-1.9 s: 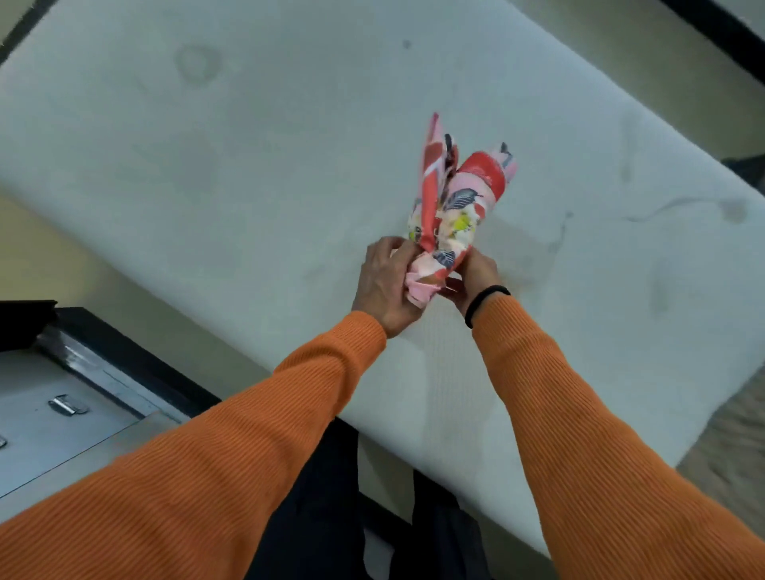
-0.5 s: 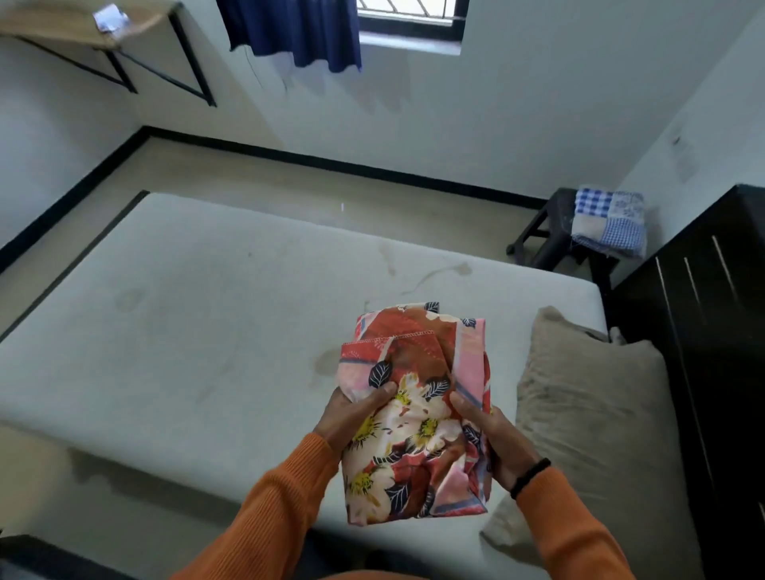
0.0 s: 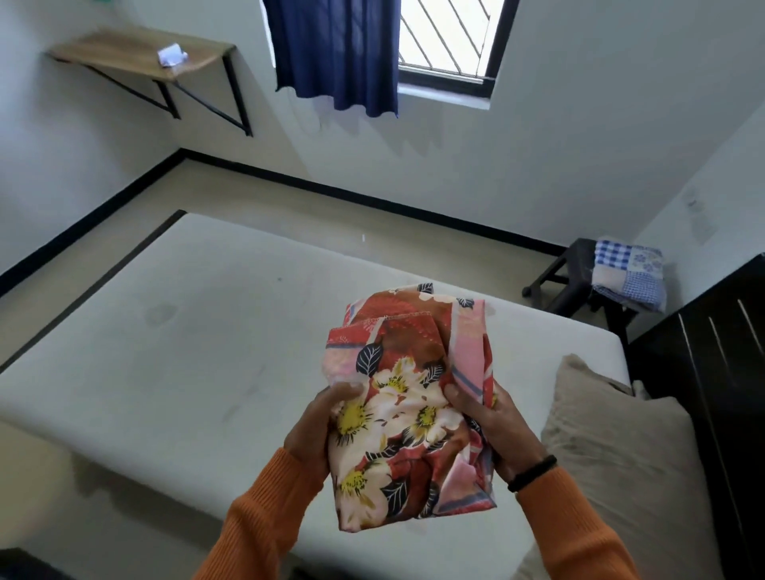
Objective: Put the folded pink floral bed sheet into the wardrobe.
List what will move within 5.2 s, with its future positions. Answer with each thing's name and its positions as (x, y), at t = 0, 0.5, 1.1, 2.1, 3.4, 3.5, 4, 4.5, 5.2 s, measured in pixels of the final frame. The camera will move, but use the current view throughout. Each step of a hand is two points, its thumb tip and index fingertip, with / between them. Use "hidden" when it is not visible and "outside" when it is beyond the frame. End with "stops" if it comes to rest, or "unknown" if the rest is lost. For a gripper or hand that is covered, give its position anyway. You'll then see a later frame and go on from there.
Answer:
pink floral bed sheet: (410, 409) (173, 375) outside hidden hidden hidden hidden hidden hidden
left hand: (370, 393)/(378, 383) (99, 382)/(138, 361) outside unknown
right hand: (449, 390)/(445, 369) (214, 348)/(218, 332) outside unknown

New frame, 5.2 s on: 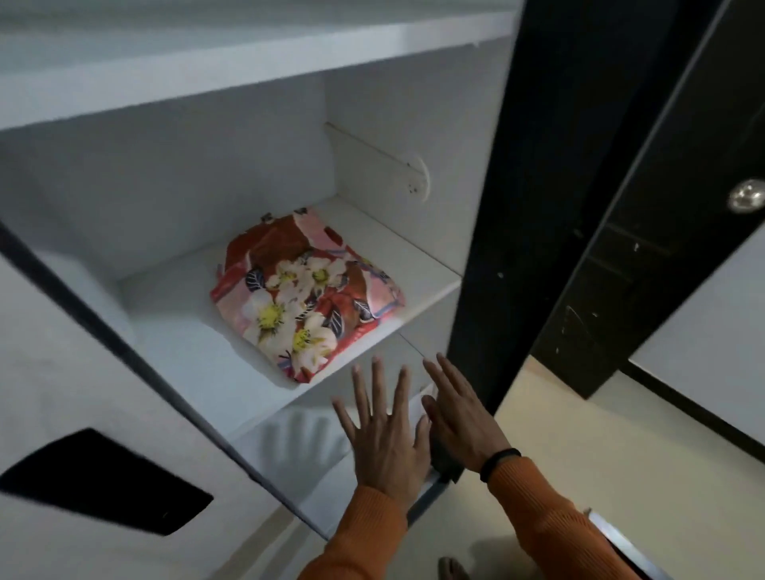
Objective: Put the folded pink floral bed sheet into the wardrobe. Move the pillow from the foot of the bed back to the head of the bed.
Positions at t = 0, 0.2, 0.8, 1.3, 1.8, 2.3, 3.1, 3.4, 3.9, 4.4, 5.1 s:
left hand: (432, 418)/(403, 367) (478, 437)/(472, 399) (748, 531)/(740, 524) outside outside outside outside unknown
right hand: (424, 398)/(430, 359) (480, 435)/(485, 402) outside outside outside outside outside unknown

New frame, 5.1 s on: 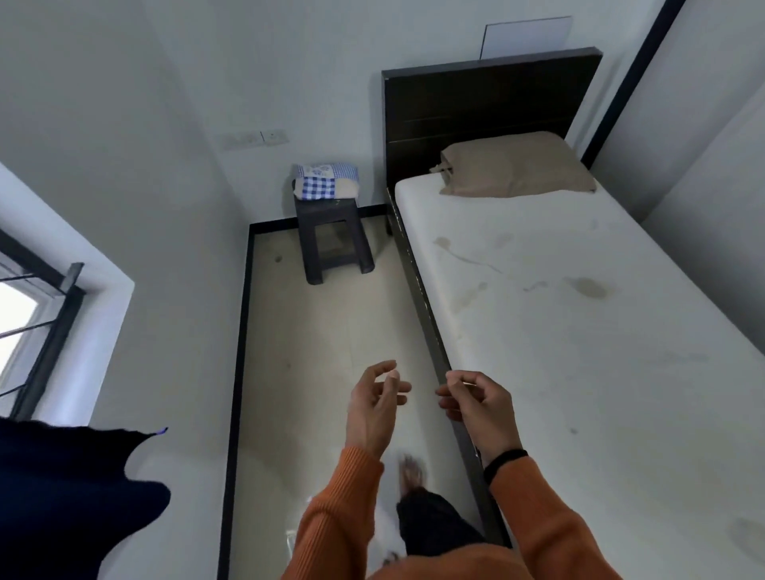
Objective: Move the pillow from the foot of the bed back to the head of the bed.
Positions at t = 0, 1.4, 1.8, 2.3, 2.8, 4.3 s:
beige pillow: (514, 165) (514, 165) (514, 165) (514, 165) (503, 160) (602, 317)
left hand: (392, 370)/(396, 362) (388, 129)/(392, 135) (414, 107)/(416, 112) (469, 131)/(469, 137) (499, 140)/(487, 147) (565, 318)/(573, 307)
right hand: (452, 380)/(448, 378) (411, 137)/(410, 139) (439, 115)/(437, 119) (489, 139)/(500, 154) (506, 154)/(517, 176) (614, 366)/(641, 378)

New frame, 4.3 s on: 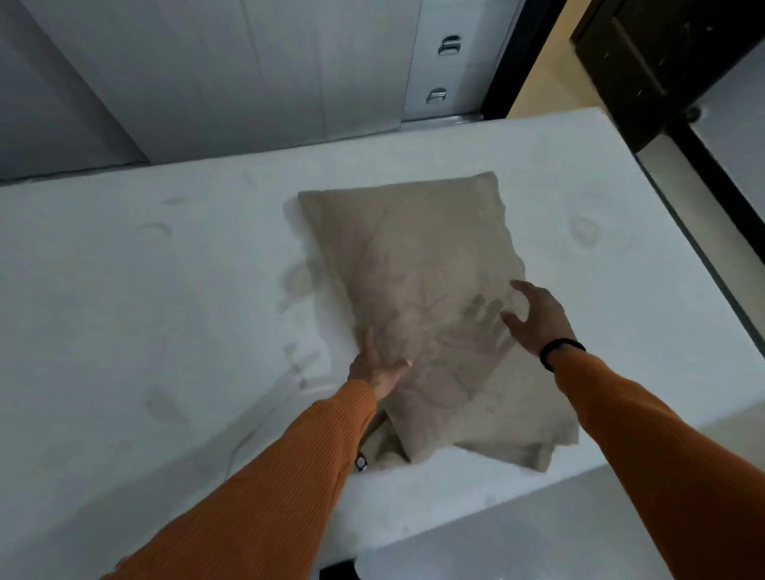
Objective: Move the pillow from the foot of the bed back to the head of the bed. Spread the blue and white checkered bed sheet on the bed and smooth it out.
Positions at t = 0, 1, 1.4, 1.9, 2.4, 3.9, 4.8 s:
beige pillow: (433, 311) (416, 304) stops
blue and white checkered bed sheet: outside outside outside outside outside (197, 338) (191, 396)
left hand: (413, 360)/(369, 329) outside outside outside outside (80, 300)/(72, 294) outside/(78, 520)
right hand: (504, 316)/(515, 287) outside outside outside outside (150, 307)/(143, 265) (209, 527)/(204, 511)

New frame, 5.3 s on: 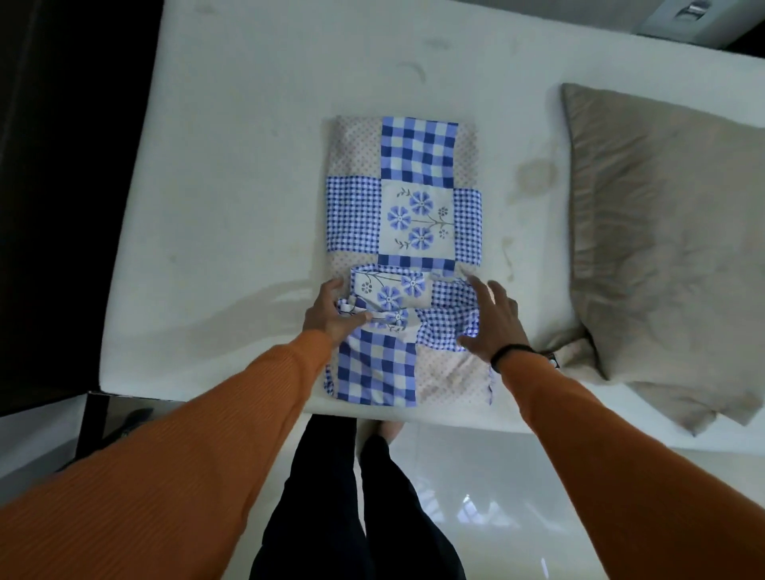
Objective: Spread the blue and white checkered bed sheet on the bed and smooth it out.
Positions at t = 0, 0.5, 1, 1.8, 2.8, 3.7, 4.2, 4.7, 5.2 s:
blue and white checkered bed sheet: (408, 261) (411, 261) (408, 257) (465, 91) (460, 174) (472, 155) (439, 158) (350, 150) (337, 134)
left hand: (373, 316)/(341, 283) (369, 295)/(355, 296) (376, 186)/(360, 182) (450, 86)/(430, 46) (409, 344)/(400, 330) (470, 220)/(462, 232) (389, 179)/(378, 195) (254, 200)/(251, 194) (225, 245)/(208, 249)
right hand: (462, 340)/(474, 282) (443, 311)/(457, 301) (448, 215)/(463, 224) (470, 111)/(488, 76) (461, 337)/(477, 340) (450, 275)/(450, 273) (402, 93)/(452, 83) (291, 60)/(315, 38) (341, 190)/(354, 172)

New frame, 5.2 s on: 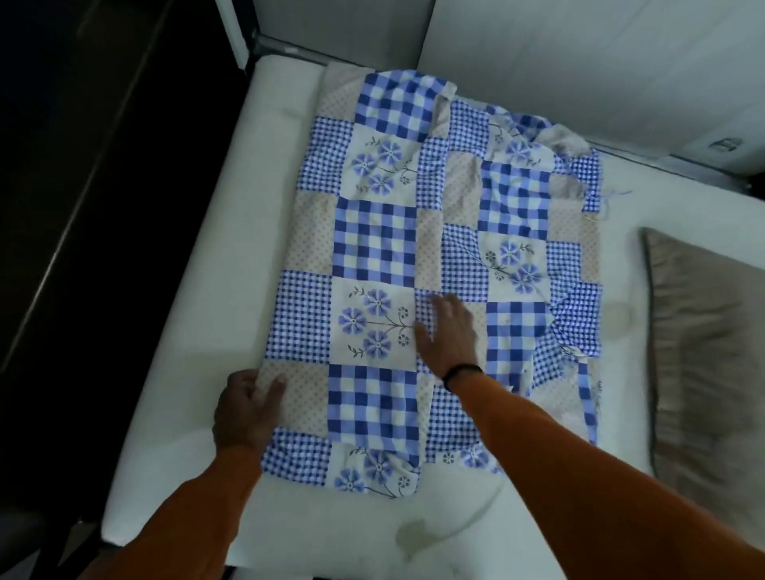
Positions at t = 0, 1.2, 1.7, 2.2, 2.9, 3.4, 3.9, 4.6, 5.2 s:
blue and white checkered bed sheet: (430, 275) (442, 289) (427, 283) (438, 306) (512, 337) (495, 312) (478, 286) hidden hidden
left hand: (285, 379)/(261, 376) (219, 373)/(200, 381) (294, 397)/(217, 360) (295, 432)/(263, 398) (416, 456)/(386, 469) unknown
right hand: (419, 323)/(432, 301) (526, 406)/(575, 403) (499, 377)/(570, 393) (530, 386)/(539, 398) (469, 501)/(479, 473) unknown

